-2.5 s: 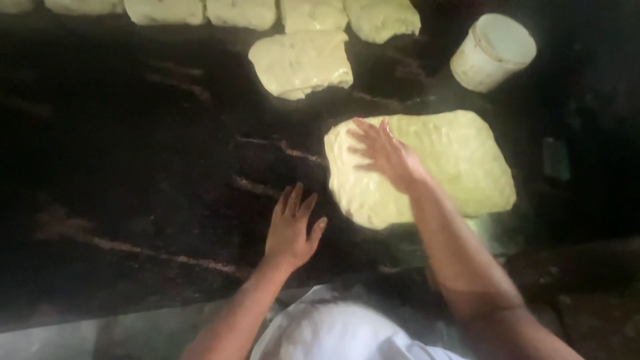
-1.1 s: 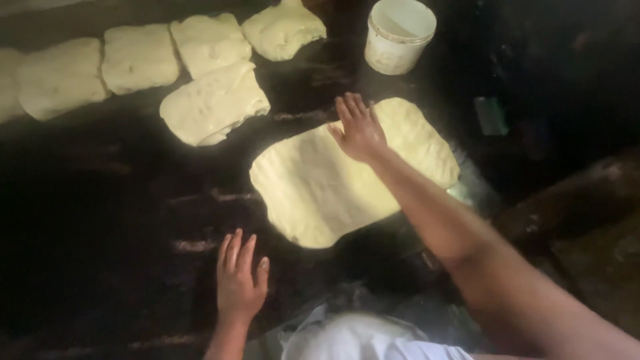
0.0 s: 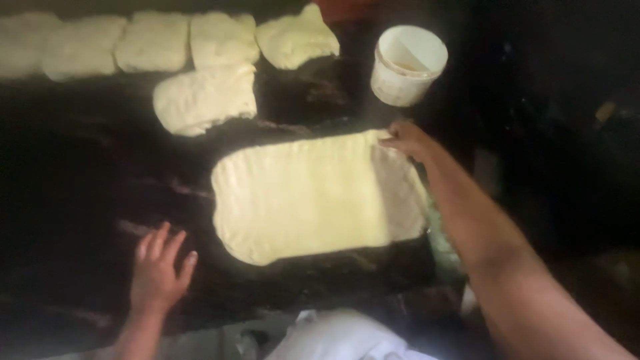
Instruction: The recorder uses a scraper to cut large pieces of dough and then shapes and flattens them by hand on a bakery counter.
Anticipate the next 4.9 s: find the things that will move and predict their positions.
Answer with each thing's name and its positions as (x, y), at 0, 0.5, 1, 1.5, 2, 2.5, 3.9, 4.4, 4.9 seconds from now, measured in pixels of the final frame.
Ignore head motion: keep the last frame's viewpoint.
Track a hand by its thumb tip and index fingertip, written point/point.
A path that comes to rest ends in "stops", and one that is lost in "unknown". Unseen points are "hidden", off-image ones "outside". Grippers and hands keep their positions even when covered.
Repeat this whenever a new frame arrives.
green-handled dough scraper: (487, 170) (487, 170) (487, 170) (487, 170) (487, 170) (487, 170) (435, 181) (409, 210) (205, 88)
left hand: (195, 254)/(183, 232) (196, 260)/(182, 235) (197, 258)/(184, 235) (196, 260)/(185, 238) (193, 262)/(181, 245) (193, 260)/(177, 246) (198, 262)/(185, 241) (198, 263)/(180, 241) (196, 266)/(178, 245)
right hand: (383, 144)/(396, 140) (376, 145)/(384, 110) (384, 168)/(385, 140) (388, 209)/(392, 178) (354, 246)/(351, 221) (515, 214)/(554, 196) (447, 189)/(452, 191) (420, 213)/(418, 210) (293, 173)/(289, 168)

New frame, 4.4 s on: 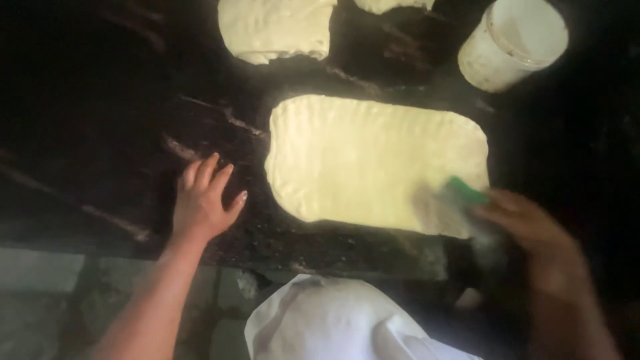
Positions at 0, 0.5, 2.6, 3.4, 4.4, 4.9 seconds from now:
green-handled dough scraper: (458, 198) (282, 4) stops
blue-handled dough scraper: (601, 227) (601, 227) (601, 227) (601, 227) (601, 227) (557, 240)
left hand: (242, 194)/(228, 167) (240, 197)/(227, 170) (330, 126)/(315, 96) (462, 119)/(457, 79) (479, 203)/(472, 166) (344, 216)/(326, 175)
right hand: (477, 205)/(472, 201) (357, 127)/(352, 121) unknown

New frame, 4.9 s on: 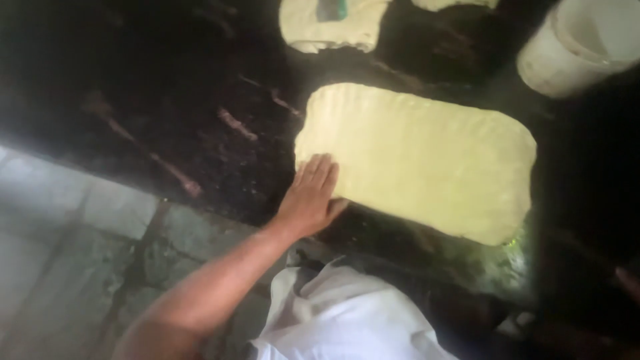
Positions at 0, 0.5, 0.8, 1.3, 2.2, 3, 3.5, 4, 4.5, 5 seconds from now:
blue-handled dough scraper: (602, 273) (525, 277) (354, 172) (334, 91) (330, 150) (362, 87) (371, 120) (349, 154) (344, 163) (388, 86)
left hand: (353, 204)/(343, 164) (259, 185)/(254, 157) (180, 161)/(172, 136) (161, 152)/(152, 134) (160, 153)/(155, 135) (167, 154)/(159, 137) (161, 153)/(155, 136) (162, 154)/(157, 137) (165, 154)/(160, 139) (170, 154)/(164, 139)

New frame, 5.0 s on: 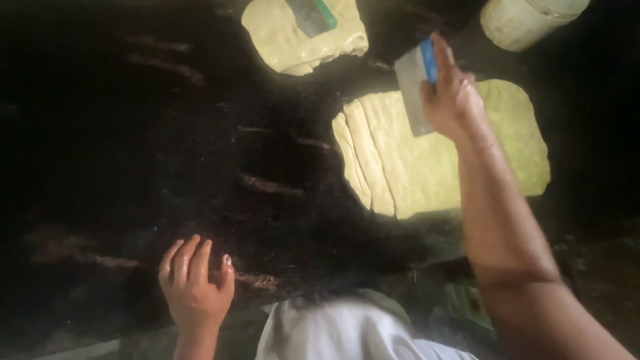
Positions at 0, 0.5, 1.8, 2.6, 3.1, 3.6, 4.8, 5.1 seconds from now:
blue-handled dough scraper: (417, 86) (407, 146) (404, 88) (444, 175) (455, 94) (442, 130) (474, 137) (468, 71)
left hand: (225, 257)/(208, 244) (225, 260)/(209, 247) (228, 258)/(213, 243) (224, 261)/(211, 248) (277, 255)/(264, 237) (278, 249)/(267, 232) (301, 254)/(288, 237) (296, 250)/(278, 236)
right hand: (426, 88)/(439, 36) (414, 138)/(419, 104) (416, 83)/(421, 51) (456, 177)/(468, 140) (465, 94)/(482, 51) (445, 126)/(440, 96) (484, 137)/(502, 98) (481, 75)/(498, 24)

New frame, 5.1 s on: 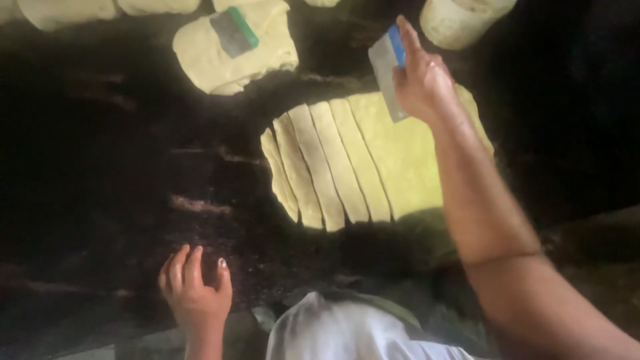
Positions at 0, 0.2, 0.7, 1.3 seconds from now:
blue-handled dough scraper: (388, 72) (374, 86) (408, 147) (452, 170)
right hand: (400, 75)/(408, 24) (385, 84)/(390, 45) (411, 142)/(407, 117) (455, 164)/(470, 125)

